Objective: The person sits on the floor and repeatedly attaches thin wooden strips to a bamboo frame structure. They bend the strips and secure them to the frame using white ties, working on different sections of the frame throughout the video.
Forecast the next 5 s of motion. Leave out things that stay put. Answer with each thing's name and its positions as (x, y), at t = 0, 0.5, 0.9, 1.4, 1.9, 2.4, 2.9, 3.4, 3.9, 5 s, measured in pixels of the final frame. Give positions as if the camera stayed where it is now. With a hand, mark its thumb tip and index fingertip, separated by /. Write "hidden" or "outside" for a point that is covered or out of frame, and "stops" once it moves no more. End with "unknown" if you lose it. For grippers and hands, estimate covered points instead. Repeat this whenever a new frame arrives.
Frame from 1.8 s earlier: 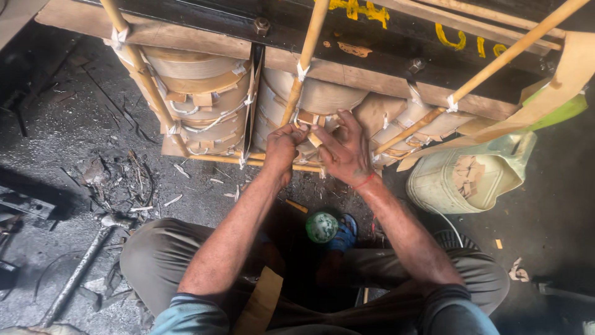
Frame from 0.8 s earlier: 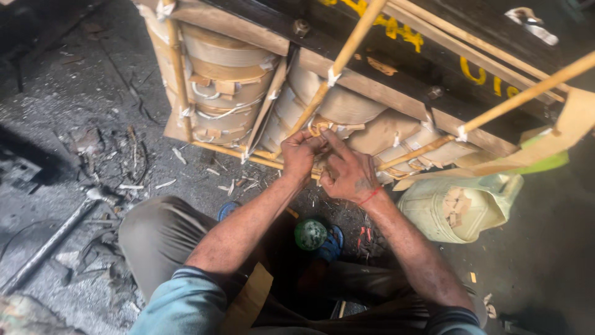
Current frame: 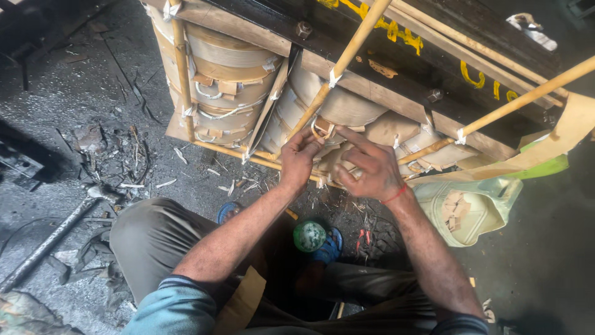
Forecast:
long wide brown paper strip: (243, 300) (243, 300) (243, 300) (243, 300) (243, 300) (243, 300) (243, 300) (243, 300) (269, 299) (252, 318)
short tan paper wrapping strip: (321, 137) (322, 136) (320, 140) (322, 137) (320, 137) (319, 137) (329, 148) hidden hidden hidden
left hand: (320, 140)/(318, 128) (322, 137)/(325, 139) (324, 149)/(324, 136) (321, 141)/(322, 139) (317, 148)/(319, 135) (320, 158)/(318, 134) (332, 150)/(334, 155) (322, 147)/(330, 163) (300, 317)/(297, 309) outside
right hand: (340, 166)/(340, 161) (332, 144)/(328, 134) (332, 143)/(328, 134) (329, 147)/(329, 132) (323, 147)/(314, 119) (366, 178)/(377, 154) (286, 271)/(291, 252) (301, 279)/(296, 257) (346, 277)/(342, 242) (321, 253)/(313, 226)

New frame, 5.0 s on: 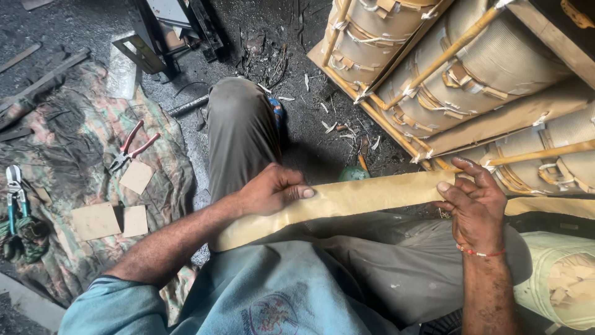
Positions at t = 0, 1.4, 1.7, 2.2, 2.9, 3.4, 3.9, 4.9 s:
long wide brown paper strip: (330, 201) hidden hidden hidden (258, 95) stops
folded narrow tan paper strip: hidden (397, 149) (363, 156) (328, 157) (366, 191) (388, 224) (392, 221) (388, 235)
left hand: (311, 195)/(304, 197) (360, 135)/(356, 130) (380, 111)/(378, 104) (376, 118)/(375, 107) (335, 198)/(392, 174) (369, 180)/(374, 180) (379, 165)/(391, 172) (379, 188)/(371, 171)
right hand: (443, 188)/(453, 162) (431, 158)/(446, 122) (399, 171)/(417, 145) (352, 171)/(371, 147) (383, 208)/(418, 204) (409, 271)/(440, 286) (401, 289)/(423, 292) (398, 280)/(442, 324)

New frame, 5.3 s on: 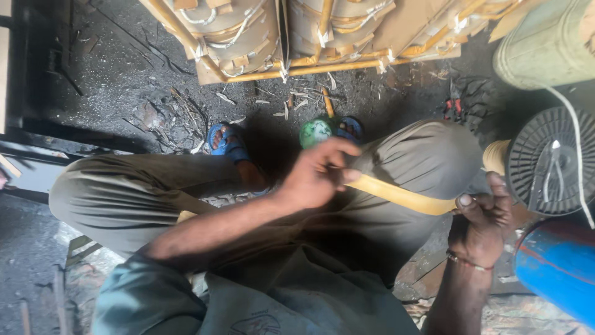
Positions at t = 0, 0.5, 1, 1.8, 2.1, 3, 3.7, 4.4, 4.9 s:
folded narrow tan paper strip: (402, 196) (378, 168) (344, 127) (291, 119) (268, 99) (260, 93) (284, 121) (284, 128) (289, 98)
left hand: (359, 174)/(358, 153) (426, 186)/(417, 150) (331, 128)/(339, 114) (291, 129)/(296, 122) (267, 109)/(272, 104) (260, 83)/(264, 76) (284, 110)/(293, 97) (283, 106)/(289, 94) (286, 80)/(288, 72)
right hand: (462, 200)/(487, 181) outside (332, 126)/(359, 64) (302, 119)/(300, 82) (318, 131)/(312, 106) (320, 147)/(323, 134) (300, 100)/(280, 91) (311, 88)/(290, 68) (299, 95)/(291, 72)

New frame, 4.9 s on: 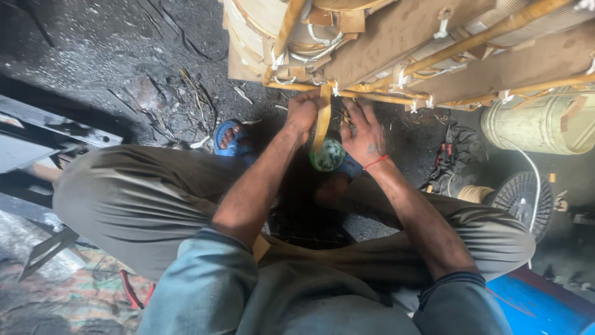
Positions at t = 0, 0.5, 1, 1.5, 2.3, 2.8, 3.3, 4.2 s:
folded narrow tan paper strip: (323, 118) (333, 117) (326, 108) (327, 100) (330, 113) (352, 124) (342, 70) (333, 67)
left hand: (326, 101)/(328, 92) (329, 97)/(330, 80) (331, 89)/(334, 84) (330, 91)/(335, 86) (337, 86)/(336, 91) (325, 77)/(330, 78) (336, 87)/(336, 83) (322, 75)/(329, 78)
right hand: (346, 124)/(347, 101) (335, 88)/(339, 60) (335, 83)/(334, 73) (332, 96)/(331, 79) (330, 112)/(333, 105) (347, 91)/(341, 90) (347, 96)/(348, 70) (323, 119)/(337, 69)

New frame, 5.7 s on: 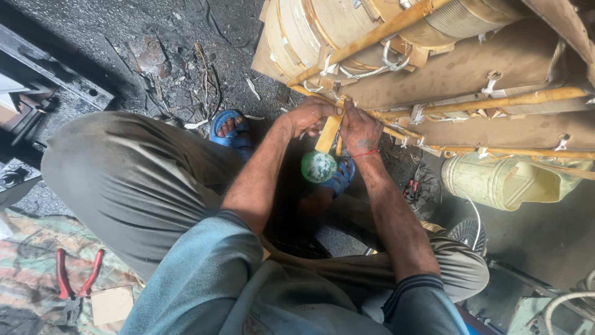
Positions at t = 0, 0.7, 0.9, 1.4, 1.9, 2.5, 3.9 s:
folded narrow tan paper strip: (329, 131) (344, 91) (342, 91) (352, 90) (351, 86) (352, 85) (338, 94)
left hand: (338, 110)/(334, 118) (340, 108)/(328, 96) (344, 103)/(330, 95) (333, 113)/(326, 91) (342, 112)/(338, 101) (344, 107)/(343, 99) (330, 111)/(336, 96)
right hand: (347, 113)/(346, 98) (354, 103)/(360, 94) (348, 124)/(345, 95) (332, 117)/(340, 95) (339, 120)/(340, 88) (339, 127)/(341, 84) (338, 99)/(341, 92)

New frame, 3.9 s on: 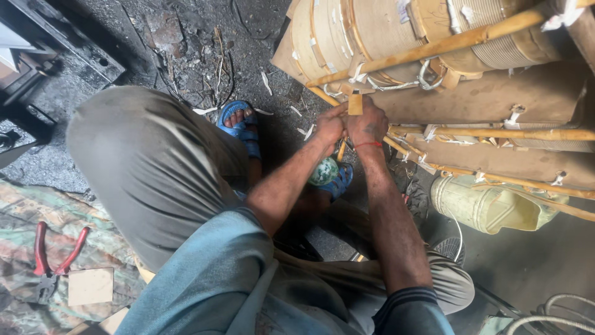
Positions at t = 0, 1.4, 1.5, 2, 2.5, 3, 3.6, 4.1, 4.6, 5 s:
folded narrow tan paper strip: (355, 104) (352, 106) (353, 106) (351, 113) (355, 104) (370, 100) (361, 112) (363, 121) stops
left hand: (344, 119)/(352, 106) (347, 101)/(350, 109) (349, 99)/(345, 111) (352, 105)/(348, 107) (346, 105)/(352, 112) (354, 99)/(354, 104) (355, 107)/(356, 105) (363, 107)/(357, 112) (361, 109)/(360, 113) (358, 105)/(359, 109)
right hand: (356, 109)/(360, 103) (341, 123)/(353, 102) (340, 126)/(355, 104) (346, 132)/(360, 101) (361, 103)/(360, 103) (372, 118)/(388, 96) (352, 128)/(371, 103) (369, 125)/(361, 125) (377, 123)/(374, 123) (371, 119)/(367, 119)

